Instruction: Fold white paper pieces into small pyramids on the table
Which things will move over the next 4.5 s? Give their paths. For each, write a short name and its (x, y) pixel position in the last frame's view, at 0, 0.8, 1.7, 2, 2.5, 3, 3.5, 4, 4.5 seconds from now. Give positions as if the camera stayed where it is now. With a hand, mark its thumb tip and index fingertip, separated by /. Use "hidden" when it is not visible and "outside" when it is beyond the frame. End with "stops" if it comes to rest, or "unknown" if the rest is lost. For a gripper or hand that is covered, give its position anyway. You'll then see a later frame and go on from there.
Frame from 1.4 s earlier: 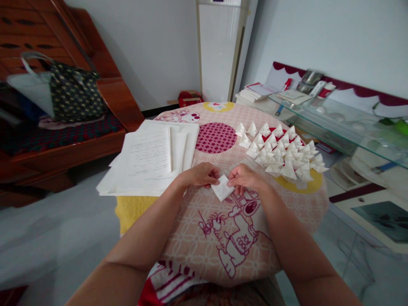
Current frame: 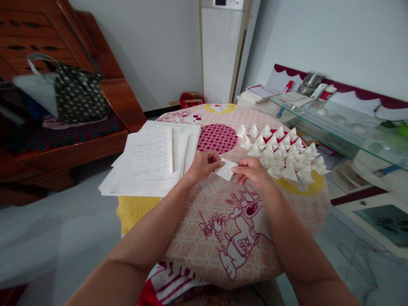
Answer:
small folded white paper: (226, 169) (227, 164) (236, 168) (237, 169) (238, 169) (238, 167) (235, 164) stops
left hand: (225, 164)/(218, 165) (225, 160)/(216, 160) (227, 161)/(223, 163) (228, 170)/(226, 169) (230, 172)/(226, 170) (227, 166)/(225, 163) (232, 165)/(225, 168) stops
right hand: (229, 169)/(234, 172) (232, 160)/(231, 167) (238, 161)/(238, 165) (239, 161)/(239, 164) (238, 162)/(239, 163) (240, 160)/(241, 160) (239, 158)/(239, 160) stops

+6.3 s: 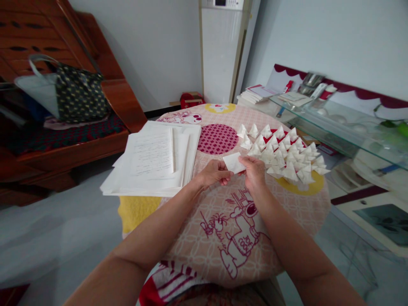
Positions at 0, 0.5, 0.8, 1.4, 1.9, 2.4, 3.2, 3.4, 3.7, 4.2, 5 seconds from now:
small folded white paper: (234, 163) (228, 167) (225, 163) (225, 165) (232, 165) (225, 171) (232, 174) (231, 174) (232, 173) (232, 174) (229, 179)
left hand: (235, 175)/(229, 176) (233, 169)/(230, 171) (229, 164)/(227, 166) (226, 158)/(219, 164) (228, 165)/(222, 170) (219, 160)/(214, 169) (228, 179)/(230, 176) (229, 179)/(229, 175) (228, 178)/(228, 177) (230, 180)/(228, 176) (221, 180)/(225, 185)
right hand: (239, 157)/(240, 162) (231, 161)/(232, 166) (231, 162)/(234, 169) (230, 165)/(232, 171) (238, 158)/(240, 162) (232, 175)/(238, 178) (231, 179)/(237, 180) (233, 176)/(236, 179) (234, 175)/(238, 178) (234, 173)/(237, 179) (237, 180)/(233, 178)

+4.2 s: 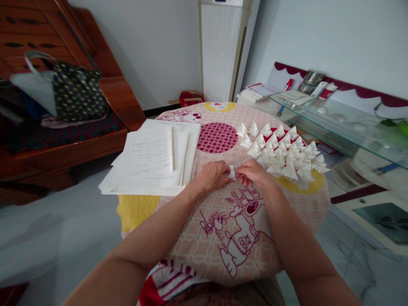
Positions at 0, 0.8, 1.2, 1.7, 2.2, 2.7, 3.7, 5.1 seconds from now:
small folded white paper: (231, 173) (229, 178) (228, 180) (227, 178) (228, 181) stops
left hand: (229, 179)/(228, 175) (221, 179)/(225, 184) (222, 178)/(226, 179) (216, 177)/(219, 177) (224, 179)/(223, 180) (219, 177)/(221, 175) (218, 177)/(225, 176) (214, 180)/(221, 174)

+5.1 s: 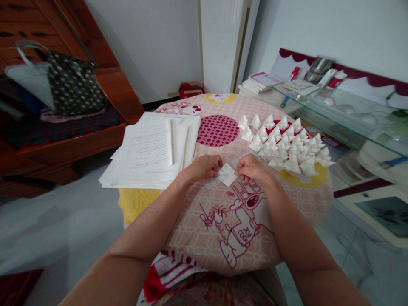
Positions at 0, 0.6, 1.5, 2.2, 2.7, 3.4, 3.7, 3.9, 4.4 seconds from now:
left hand: (214, 174)/(221, 168) (216, 172)/(220, 167) (223, 169)/(226, 167) (226, 172)/(226, 165) (226, 171)/(225, 164) (225, 172)/(225, 165) (224, 171)/(225, 165) (216, 167)/(214, 171) (221, 168)/(223, 167)
right hand: (237, 174)/(239, 175) (236, 173)/(239, 176) (236, 174)/(239, 176) (237, 174)/(239, 176) (232, 174)/(237, 175) (239, 176)/(242, 175) (229, 171)/(231, 170) (227, 172)/(227, 171) (228, 167)/(229, 164)

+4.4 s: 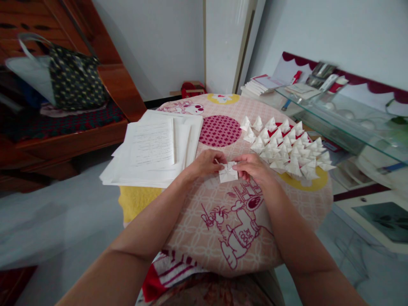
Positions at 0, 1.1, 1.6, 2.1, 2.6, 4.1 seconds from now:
small folded white paper: (228, 173) (229, 167) (231, 166) (231, 166) (235, 161) (230, 167)
left hand: (222, 168)/(224, 167) (228, 162)/(224, 167) (231, 161)/(224, 164) (230, 161)/(224, 163) (227, 157)/(225, 153) (235, 167)/(229, 170)
right hand: (230, 168)/(231, 165) (232, 164)/(238, 172) (235, 162)/(240, 168) (235, 161)/(242, 169) (240, 157)/(245, 165) (233, 162)/(241, 169)

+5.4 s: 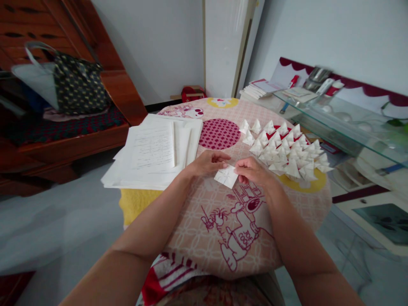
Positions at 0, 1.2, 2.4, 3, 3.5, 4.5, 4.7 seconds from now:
small folded white paper: (226, 175) (236, 161) (227, 173) stops
left hand: (227, 166)/(230, 161) (229, 165)/(228, 160) (220, 178)/(222, 176) (223, 170)/(219, 174) stops
right hand: (233, 172)/(239, 177) (234, 162)/(235, 166) (232, 177)/(230, 183) (236, 174)/(236, 179) (235, 174)/(236, 178) (230, 174)/(235, 175) (233, 176)/(235, 175)

